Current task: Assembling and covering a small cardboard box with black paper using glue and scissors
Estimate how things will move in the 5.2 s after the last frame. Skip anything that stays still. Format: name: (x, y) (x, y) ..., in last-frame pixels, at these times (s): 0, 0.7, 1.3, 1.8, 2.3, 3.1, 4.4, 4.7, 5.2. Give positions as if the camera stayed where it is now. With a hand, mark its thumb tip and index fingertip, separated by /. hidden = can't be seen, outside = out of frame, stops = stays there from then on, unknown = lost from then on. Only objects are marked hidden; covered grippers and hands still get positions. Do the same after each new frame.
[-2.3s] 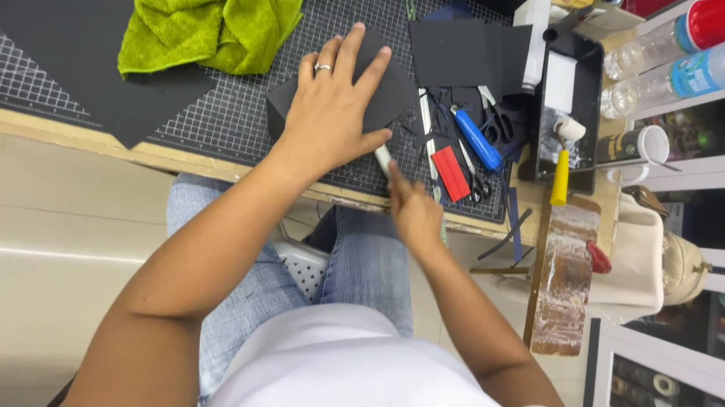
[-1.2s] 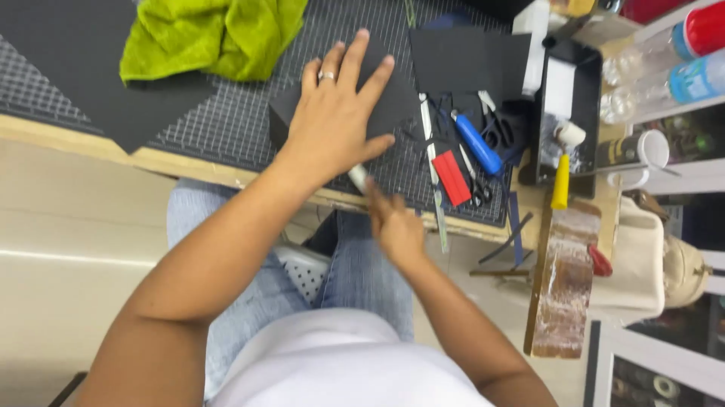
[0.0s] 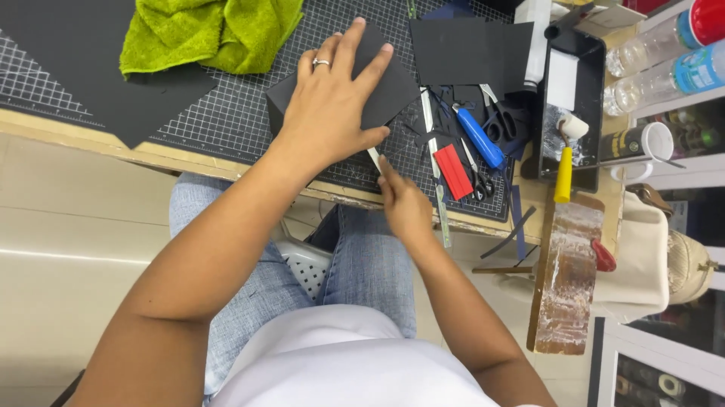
black paper-covered cardboard box: (342, 94) (354, 83) stops
white bone folder: (384, 174) (356, 182) (352, 180) (338, 194) (336, 191) (359, 175) (348, 180) (350, 175) (367, 158)
left hand: (385, 135)/(391, 50) (392, 113)/(401, 31) (392, 111)/(400, 32) (392, 112)/(400, 31) stops
right hand: (378, 191)/(376, 162) (363, 195)/(360, 170) (359, 194)/(353, 175) (346, 202)/(341, 184) (341, 195)/(334, 179) (364, 194)/(356, 162) (351, 194)/(350, 172) (357, 190)/(355, 164) (374, 169)/(364, 147)

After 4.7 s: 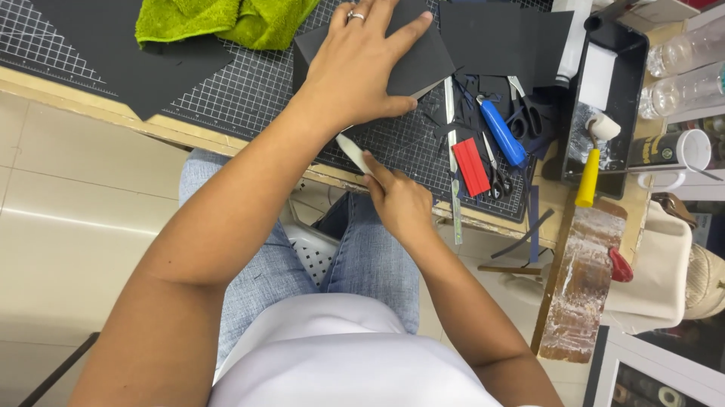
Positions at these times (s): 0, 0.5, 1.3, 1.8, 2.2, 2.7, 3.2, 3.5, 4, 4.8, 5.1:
white bone folder: (364, 164) (383, 147) (369, 151) (372, 160) (353, 177) (350, 169) (369, 154) (353, 169) (404, 140) (379, 153) (419, 136)
right hand: (370, 180)/(370, 153) (390, 159)/(381, 136) (391, 170)/(372, 142) (381, 171)/(374, 145) (357, 192)/(353, 162) (357, 182)/(348, 155) (390, 166)/(377, 141) (377, 179)/(361, 153) (410, 163)/(402, 135) (389, 172)/(379, 142) (415, 152)/(410, 125)

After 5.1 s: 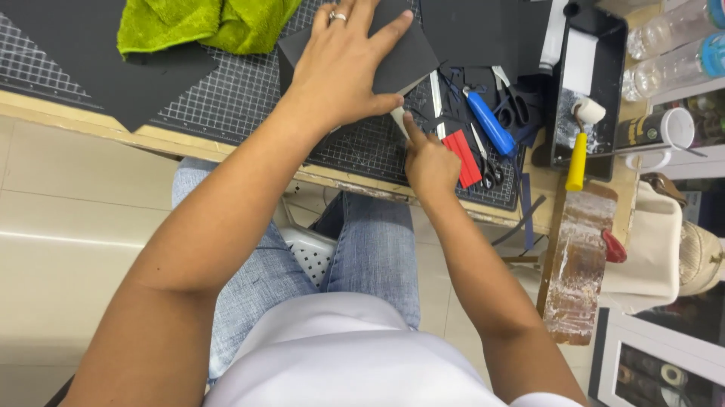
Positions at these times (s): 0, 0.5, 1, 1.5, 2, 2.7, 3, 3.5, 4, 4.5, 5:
black paper-covered cardboard box: (358, 66) (359, 68) (359, 66) (358, 64) (359, 65) (357, 66) (360, 63) (357, 64) (354, 66) (330, 89) (329, 85)
white bone folder: (409, 130) (393, 142) (340, 174) (353, 160) (353, 160) (389, 143) (356, 163) (401, 137) (361, 166) (409, 164) (421, 62)
left hand: (398, 101)/(408, 15) (399, 101)/(408, 15) (401, 99)/(407, 13) (399, 102)/(407, 12) (402, 97)/(408, 13) (400, 99)/(408, 11) (402, 98)/(408, 11) (399, 101)/(406, 13) (397, 87)/(403, 1) (295, 41)/(278, 9) (326, 163)/(354, 143)
right hand: (406, 146)/(399, 120) (390, 150)/(398, 123) (356, 175)/(351, 153) (357, 170)/(354, 150) (354, 174)/(348, 156) (389, 158)/(386, 145) (371, 177)/(366, 166) (399, 146)/(403, 128) (371, 182)/(367, 155) (416, 174)/(415, 149) (430, 79)/(426, 55)

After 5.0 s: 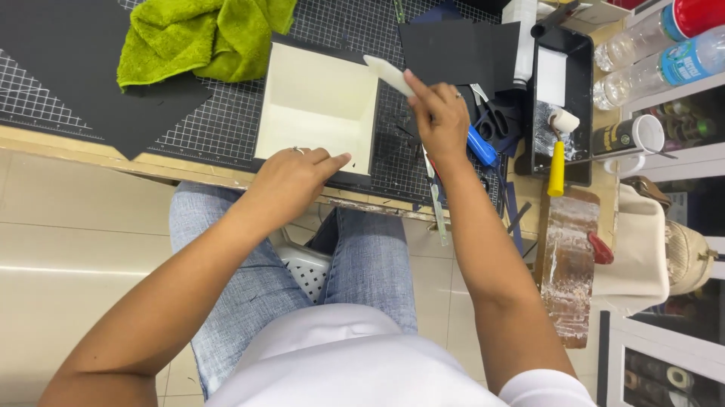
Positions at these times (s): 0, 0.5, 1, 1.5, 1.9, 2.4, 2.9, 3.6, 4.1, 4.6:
black paper-covered cardboard box: (317, 111) (322, 110) (337, 113) (343, 112) (347, 103) (349, 103) (348, 106) (298, 115) (340, 107) (337, 106)
white bone folder: (403, 85) (433, 165) (444, 160) (423, 175) (442, 154) (414, 180) (508, 174) (518, 160) stops
small black-handled scissors: (476, 170) (476, 170) (476, 170) (476, 170) (476, 170) (476, 170) (476, 170) (473, 178) (493, 171) (418, 186)
left hand: (318, 183)/(343, 163) (319, 177)/(334, 165) (394, 153)/(393, 142) (406, 130)/(403, 123) (396, 162)/(389, 145) (386, 153)/(389, 149) (405, 142)/(391, 139) (320, 113)/(295, 103) (371, 139)/(380, 149) (396, 118)/(386, 108)
right hand: (412, 101)/(406, 80) (432, 184)/(436, 159) (436, 178)/(449, 157) (422, 184)/(428, 167) (435, 171)/(444, 153) (422, 187)/(424, 173) (494, 190)/(503, 173) (472, 186)/(482, 184) (481, 193)/(493, 193) (408, 203)/(401, 215)

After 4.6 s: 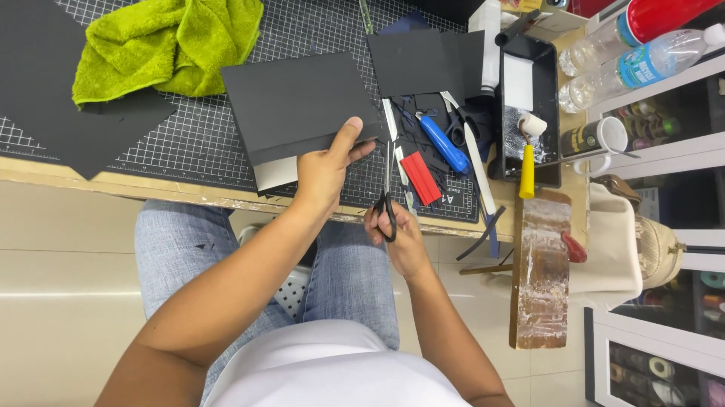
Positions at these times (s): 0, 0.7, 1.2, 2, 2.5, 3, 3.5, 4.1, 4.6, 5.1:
black paper-covered cardboard box: (300, 116) (284, 66) (322, 129) (321, 127) (320, 127) (320, 127) (317, 120) (319, 111) (311, 113) (318, 120)
small black-handled scissors: (386, 194) (400, 183) (401, 210) (392, 204) (392, 206) (391, 207) (421, 171) (427, 156) (361, 216) (312, 218)
left hand: (359, 127)/(351, 117) (339, 83)/(338, 83) (380, 143)/(373, 144) (377, 149)/(369, 142) (376, 154)/(369, 146) (375, 155)/(367, 147) (371, 150)/(361, 142) (372, 134)/(363, 130) (252, 160)/(258, 130) (286, 167)/(289, 140)
right hand: (377, 212)/(372, 224) (389, 204)/(382, 212) (389, 232)/(379, 236) (384, 223)/(377, 234) (387, 225)/(380, 241) (388, 226)/(382, 246) (394, 173)/(413, 169) (382, 166)/(404, 158) (344, 240)/(361, 222) (312, 241)/(314, 253)

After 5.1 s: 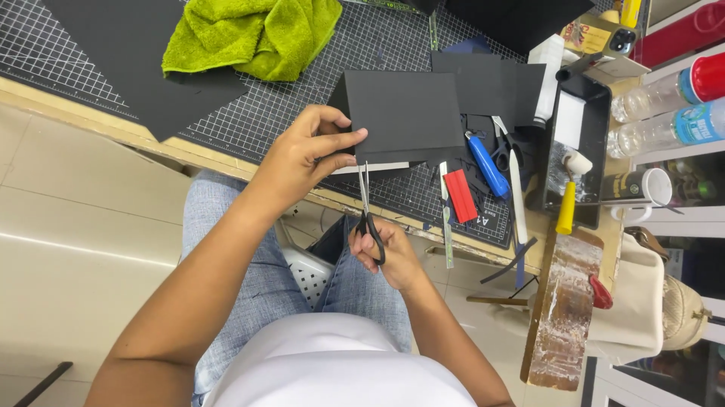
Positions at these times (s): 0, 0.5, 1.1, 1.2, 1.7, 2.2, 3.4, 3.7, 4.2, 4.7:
black paper-covered cardboard box: (399, 120) (396, 121) (396, 120) (396, 120) (396, 120) (396, 119) (395, 119) (397, 117) (399, 117) (400, 102)
small black-handled scissors: (367, 211) (364, 207) (364, 205) (364, 205) (366, 223) (364, 209) (392, 210) (396, 208) (425, 207) (463, 187)
left hand: (355, 158)/(365, 134) (354, 160)/(363, 134) (352, 160)/(363, 137) (352, 161)/(363, 136) (351, 162)/(361, 137) (355, 164)/(361, 136) (352, 151)/(357, 155) (339, 153)/(342, 156) (357, 155)/(366, 116) (386, 85)/(392, 57)
right hand: (358, 234)/(355, 246) (358, 226)/(358, 249) (358, 223)/(362, 249) (357, 224)/(363, 248) (354, 251)/(366, 258) (355, 230)/(359, 246) (371, 236)/(389, 245) (375, 236)/(394, 244) (399, 225)/(421, 234) (431, 203)/(458, 223)

